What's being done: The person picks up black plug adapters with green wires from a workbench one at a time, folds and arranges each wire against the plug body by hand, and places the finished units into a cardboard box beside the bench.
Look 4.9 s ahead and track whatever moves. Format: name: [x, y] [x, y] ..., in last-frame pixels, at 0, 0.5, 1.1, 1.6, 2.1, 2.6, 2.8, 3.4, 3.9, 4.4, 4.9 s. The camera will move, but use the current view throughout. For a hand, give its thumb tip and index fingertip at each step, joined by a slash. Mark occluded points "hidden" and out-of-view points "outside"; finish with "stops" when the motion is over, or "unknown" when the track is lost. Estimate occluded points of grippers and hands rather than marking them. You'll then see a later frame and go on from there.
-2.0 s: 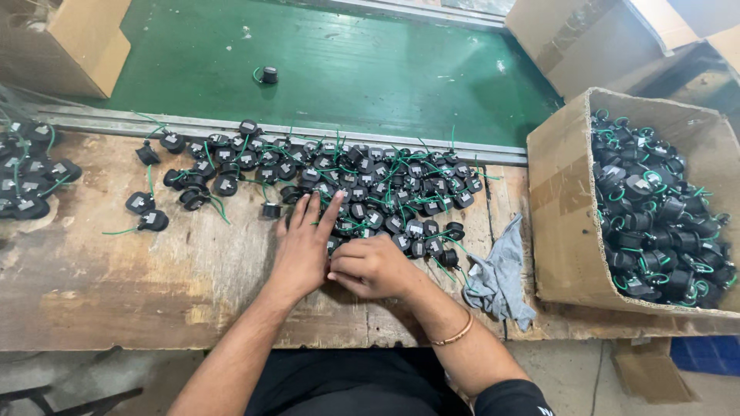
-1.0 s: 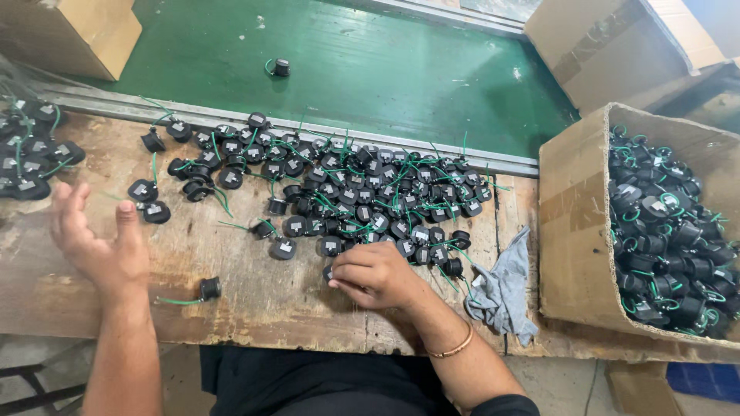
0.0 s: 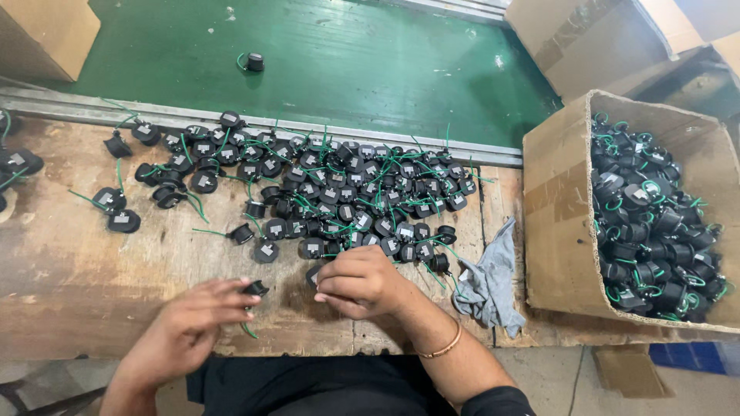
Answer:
black plug adapter with green wire: hidden hidden hidden hidden hidden hidden hidden [174, 157] [174, 157] [177, 161] [336, 230]
black plug adapter with green wire: [256, 289] [240, 288] hidden hidden hidden hidden hidden hidden hidden hidden hidden
black plug adapter with green wire: [317, 275] [315, 280] [369, 232] [351, 247] [362, 238] hidden hidden hidden hidden hidden hidden
black plug adapter with green wire: [124, 221] [124, 221] [124, 221] [124, 221] [124, 221] [124, 221] [124, 221] [156, 238] [169, 242] [180, 246] [180, 246]
black plug adapter with green wire: [117, 146] [117, 146] [117, 146] [117, 146] [112, 144] [196, 174] [210, 192] hidden hidden hidden hidden
left hand: [218, 322]/[246, 317] [242, 268]/[249, 258] [350, 227]/[351, 217] [350, 234]/[332, 221] [153, 120]/[110, 94] [230, 155]/[214, 151] [243, 177]/[229, 168] [157, 208]/[130, 194] [179, 191]/[158, 175] [186, 139]/[178, 130] [345, 218]/[343, 208]
right hand: [317, 295]/[325, 290] [318, 282]/[319, 268] [342, 240]/[372, 186] [338, 248]/[346, 207] [354, 233]/[345, 220] [350, 237]/[341, 230] [347, 242]/[336, 235] [344, 243]/[335, 239] [342, 246]/[333, 243] [346, 235]/[348, 224] [335, 245]/[347, 205]

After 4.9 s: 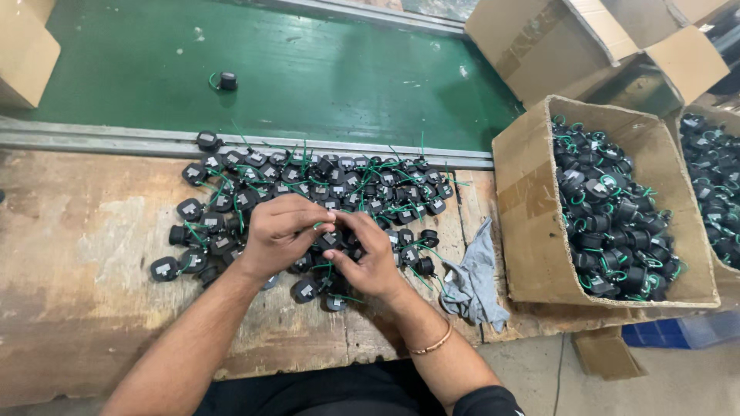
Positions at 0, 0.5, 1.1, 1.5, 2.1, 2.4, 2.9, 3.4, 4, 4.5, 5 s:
black plug adapter with green wire: [208, 141] [208, 141] [208, 141] [212, 144] [188, 146] [252, 184] [355, 247] [354, 243] [344, 252] [385, 241] [386, 244]
black plug adapter with green wire: [330, 239] [333, 238] [331, 250] [343, 246] [357, 245] [357, 239] hidden hidden hidden hidden hidden
left hand: [334, 227]/[332, 218] [325, 239]/[330, 228] [260, 168]/[253, 166] [218, 145]/[213, 109] [204, 144]/[198, 122] [295, 208]/[308, 203] [326, 243]/[326, 226] [322, 240]/[332, 231] [326, 237]/[316, 230] [317, 199]/[321, 188] [295, 181]/[303, 170]
right hand: [325, 255]/[334, 215] [327, 256]/[341, 225] [321, 266]/[337, 239] [329, 262]/[351, 236] [345, 247]/[343, 236] [338, 257]/[343, 220] [336, 260]/[350, 229] [337, 255]/[351, 227] [331, 255]/[346, 236] [351, 241]/[369, 240] [353, 241]/[369, 239]

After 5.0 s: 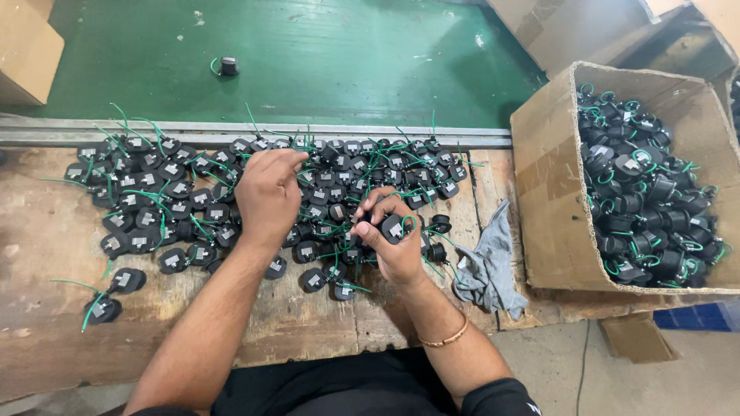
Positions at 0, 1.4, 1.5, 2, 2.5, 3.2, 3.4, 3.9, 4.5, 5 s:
black plug adapter with green wire: [394, 229] [354, 261] [363, 253] [367, 242] [362, 245] [390, 233] [395, 233] [405, 236] stops
black plug adapter with green wire: hidden [328, 248] [338, 239] [349, 228] [343, 229] [367, 218] [372, 217] [381, 218] stops
left hand: [297, 166]/[305, 154] [321, 216]/[321, 213] [325, 219]/[327, 213] [342, 223]/[336, 213] [340, 220]/[330, 213] [289, 177]/[275, 137] [265, 169]/[256, 136] [252, 167]/[252, 153] [248, 169]/[247, 165] [256, 165]/[251, 163]
right hand: [358, 227]/[375, 224] [322, 266]/[328, 228] [329, 256]/[339, 222] [336, 237]/[355, 212] [337, 241]/[350, 215] [351, 232]/[368, 205] [357, 231]/[371, 204] [379, 237]/[393, 202] [379, 234]/[386, 200] [385, 232]/[387, 198]

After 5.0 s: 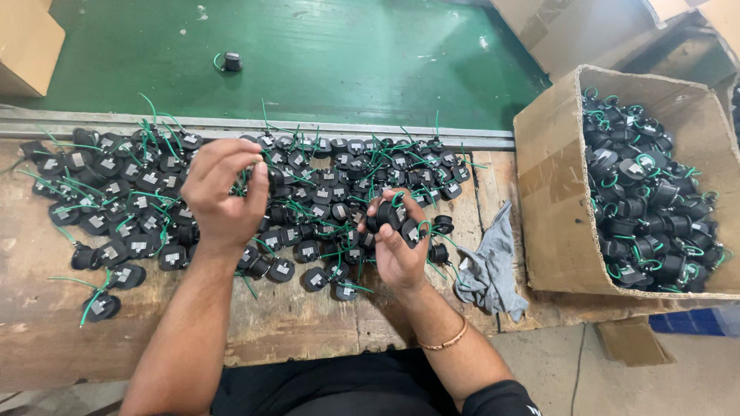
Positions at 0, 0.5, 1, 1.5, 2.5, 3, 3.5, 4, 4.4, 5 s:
black plug adapter with green wire: [410, 232] [378, 236] [380, 234] [395, 230] hidden hidden [378, 234] [373, 239] [388, 234] [393, 232]
black plug adapter with green wire: [390, 215] [354, 221] [357, 223] [374, 218] [394, 209] [394, 199] [358, 212] [355, 215] [380, 209] [383, 207]
black plug adapter with green wire: [242, 185] [292, 218] [340, 249] [353, 236] [374, 217] [373, 206] [345, 228] [354, 216] [361, 206] [362, 205]
black plug adapter with green wire: hidden hidden hidden hidden hidden [265, 174] [325, 245] [329, 246] [345, 224] [347, 226]
left hand: [260, 161]/[255, 159] [347, 234]/[348, 229] [327, 227]/[322, 231] [343, 231]/[333, 223] [259, 181]/[243, 179] [251, 165]/[254, 157] [333, 217]/[326, 211] [324, 219]/[323, 215] [334, 225]/[331, 214] [333, 217]/[314, 212]
right hand: [388, 230]/[391, 197] [356, 249]/[350, 203] [358, 249]/[350, 205] [369, 241]/[367, 202] [394, 226]/[389, 192] [398, 214]/[388, 182] [349, 248]/[355, 192] [344, 253]/[351, 199] [352, 236]/[377, 191] [358, 234]/[381, 191]

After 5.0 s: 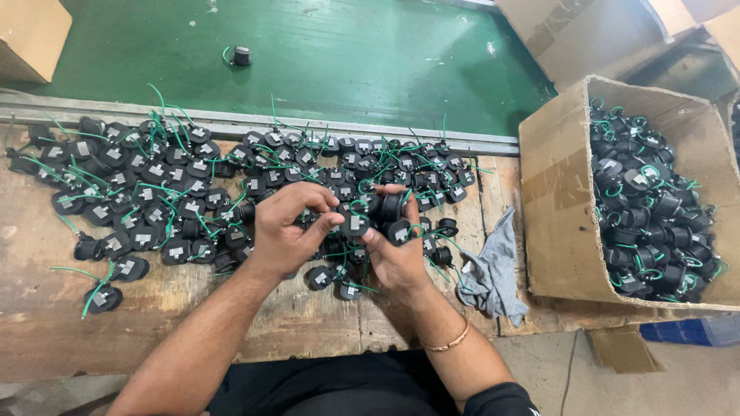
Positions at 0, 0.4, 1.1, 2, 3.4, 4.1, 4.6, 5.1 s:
black plug adapter with green wire: [400, 232] [461, 237] [601, 247] hidden hidden hidden hidden hidden
black plug adapter with green wire: [391, 207] [420, 183] [609, 213] hidden hidden hidden hidden hidden
black plug adapter with green wire: [370, 203] [435, 200] [579, 193] hidden hidden hidden hidden hidden
black plug adapter with green wire: [355, 224] [404, 200] [554, 218] hidden hidden hidden hidden hidden
left hand: [342, 215]/[323, 209] [331, 199]/[323, 191] [334, 201]/[328, 171] [334, 202]/[332, 177] [300, 209]/[314, 206] [307, 194]/[310, 184] [334, 218]/[341, 209] [343, 221]/[329, 213]
right hand: [365, 233]/[389, 191] [420, 206]/[423, 169] [570, 228]/[614, 196] [641, 95]/[657, 71] [373, 198]/[373, 195] [348, 216]/[354, 176] [339, 240]/[340, 204] [332, 226]/[338, 207]

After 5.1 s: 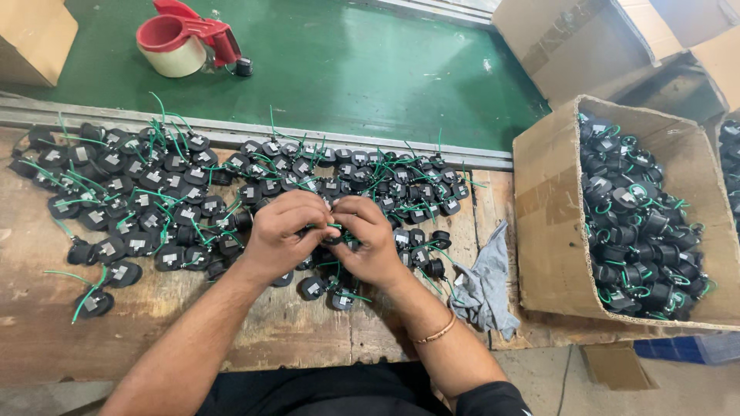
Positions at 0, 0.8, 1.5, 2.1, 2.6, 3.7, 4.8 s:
black plug adapter with green wire: [333, 233] [367, 211] hidden hidden hidden hidden hidden
black plug adapter with green wire: hidden [293, 194] [320, 239] [323, 241] [384, 199] hidden hidden
black plug adapter with green wire: hidden hidden hidden hidden hidden [329, 252] [380, 215]
left hand: [336, 232]/[322, 224] [284, 188]/[296, 180] [312, 221]/[321, 217] [329, 236]/[309, 227] [307, 223]/[306, 213] [330, 237]/[328, 231] [289, 301]/[317, 274]
right hand: [326, 237]/[331, 218] [353, 214]/[356, 187] [320, 255]/[322, 224] [332, 249]/[326, 224] [368, 206]/[385, 166] [327, 244]/[336, 227] [360, 210]/[362, 205]

